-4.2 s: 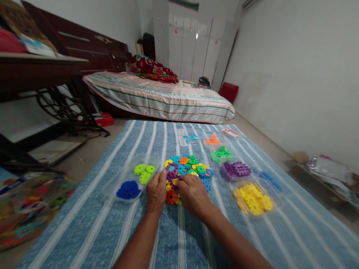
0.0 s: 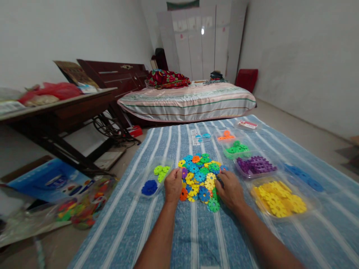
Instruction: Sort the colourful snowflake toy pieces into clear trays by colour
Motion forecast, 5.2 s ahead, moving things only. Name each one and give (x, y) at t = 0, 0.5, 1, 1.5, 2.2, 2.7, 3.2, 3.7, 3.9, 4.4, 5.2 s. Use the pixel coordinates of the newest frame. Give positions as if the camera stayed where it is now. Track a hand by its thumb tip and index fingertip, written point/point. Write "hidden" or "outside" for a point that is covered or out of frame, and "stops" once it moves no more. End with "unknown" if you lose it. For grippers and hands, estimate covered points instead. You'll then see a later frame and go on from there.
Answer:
purple snowflake piece: (184, 173) (190, 176) (202, 184) (221, 169) hidden hidden hidden hidden hidden hidden hidden
left hand: (181, 169)/(183, 171) (187, 171)/(186, 175) (201, 176)/(200, 182) (190, 170)/(190, 175) (180, 174)/(181, 173) (182, 173)/(185, 172) (183, 175)/(186, 174) (183, 174)/(185, 173) (182, 174)/(185, 172) (180, 172)/(182, 170) (180, 172)/(182, 169)
right hand: (217, 180)/(216, 179) (211, 183)/(211, 176) (201, 189)/(201, 176) (220, 175)/(220, 164) (210, 187)/(209, 182) (193, 197)/(194, 185) (195, 201)/(198, 205) (190, 215)/(187, 206) (198, 215)/(195, 209) (201, 172)/(205, 165) (188, 173)/(193, 167)

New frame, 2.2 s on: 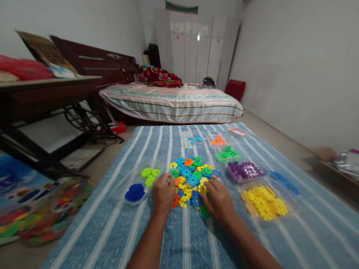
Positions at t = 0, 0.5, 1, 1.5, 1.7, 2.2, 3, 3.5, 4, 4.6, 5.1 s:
clear tray of purple pieces: (245, 173) (245, 173) (245, 173) (245, 173) (245, 173) (245, 173) (245, 173) (245, 173) (245, 173) (240, 169) (240, 168)
right hand: (203, 192)/(202, 187) (184, 203)/(186, 190) (187, 208)/(190, 212) (180, 223)/(178, 214) (189, 223)/(186, 217) (193, 177)/(197, 169) (180, 177)/(185, 171) (183, 213)/(181, 205) (227, 189)/(226, 192) (244, 173)/(248, 174) (240, 175)/(245, 176)

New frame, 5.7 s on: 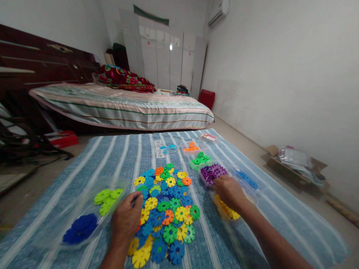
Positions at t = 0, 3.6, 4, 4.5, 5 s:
clear tray of purple pieces: (214, 174) (224, 153) stops
clear tray of blue pieces: (247, 180) (227, 173) (223, 176) (212, 178) (208, 181)
right hand: (214, 185)/(216, 189) (231, 176)/(232, 177) (231, 180)/(231, 181) (221, 185)/(222, 187) (216, 186)/(219, 190)

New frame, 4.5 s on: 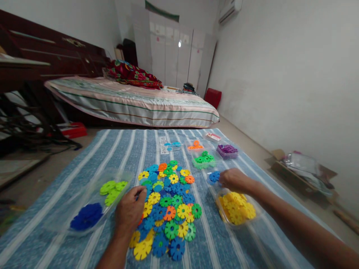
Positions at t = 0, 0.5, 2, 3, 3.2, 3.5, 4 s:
yellow snowflake piece: hidden hidden hidden (186, 225) (213, 233) (238, 213) hidden
right hand: (224, 185)/(225, 187) (219, 186)/(222, 190) (223, 191)/(221, 190) (189, 227)/(185, 229) (205, 222)/(199, 222) (229, 209)/(228, 206) (185, 227)/(184, 220)

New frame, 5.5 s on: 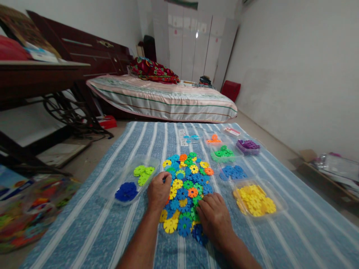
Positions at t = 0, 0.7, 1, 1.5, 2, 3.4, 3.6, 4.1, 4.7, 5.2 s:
green snowflake piece: (198, 203) (215, 164) (219, 154) hidden hidden hidden hidden hidden hidden hidden
yellow snowflake piece: hidden hidden hidden hidden (214, 207) (214, 207) (214, 207) (223, 201) hidden hidden
right hand: (200, 205)/(197, 209) (219, 161)/(219, 169) (220, 152)/(221, 157) (215, 202)/(212, 202) (222, 206)/(215, 206) (218, 216)/(213, 211) (217, 216)/(213, 212) (231, 204)/(224, 204) (210, 214)/(206, 207) (205, 212)/(203, 212)

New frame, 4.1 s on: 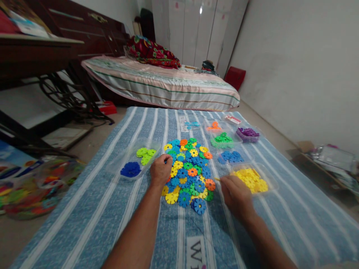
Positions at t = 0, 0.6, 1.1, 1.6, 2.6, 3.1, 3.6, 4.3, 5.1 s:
blue snowflake piece: (200, 205) (200, 205) (200, 205) (200, 205) (199, 204) (232, 157) hidden hidden hidden
blue snowflake piece: (200, 186) (200, 186) (200, 185) (226, 156) hidden hidden hidden hidden hidden
right hand: (225, 182)/(218, 183) (205, 191)/(202, 185) (201, 189)/(199, 189) (226, 157)/(225, 162) (200, 207)/(197, 203) (233, 153)/(231, 152) (196, 197)/(193, 189) (201, 190)/(200, 193) (210, 183)/(210, 187)

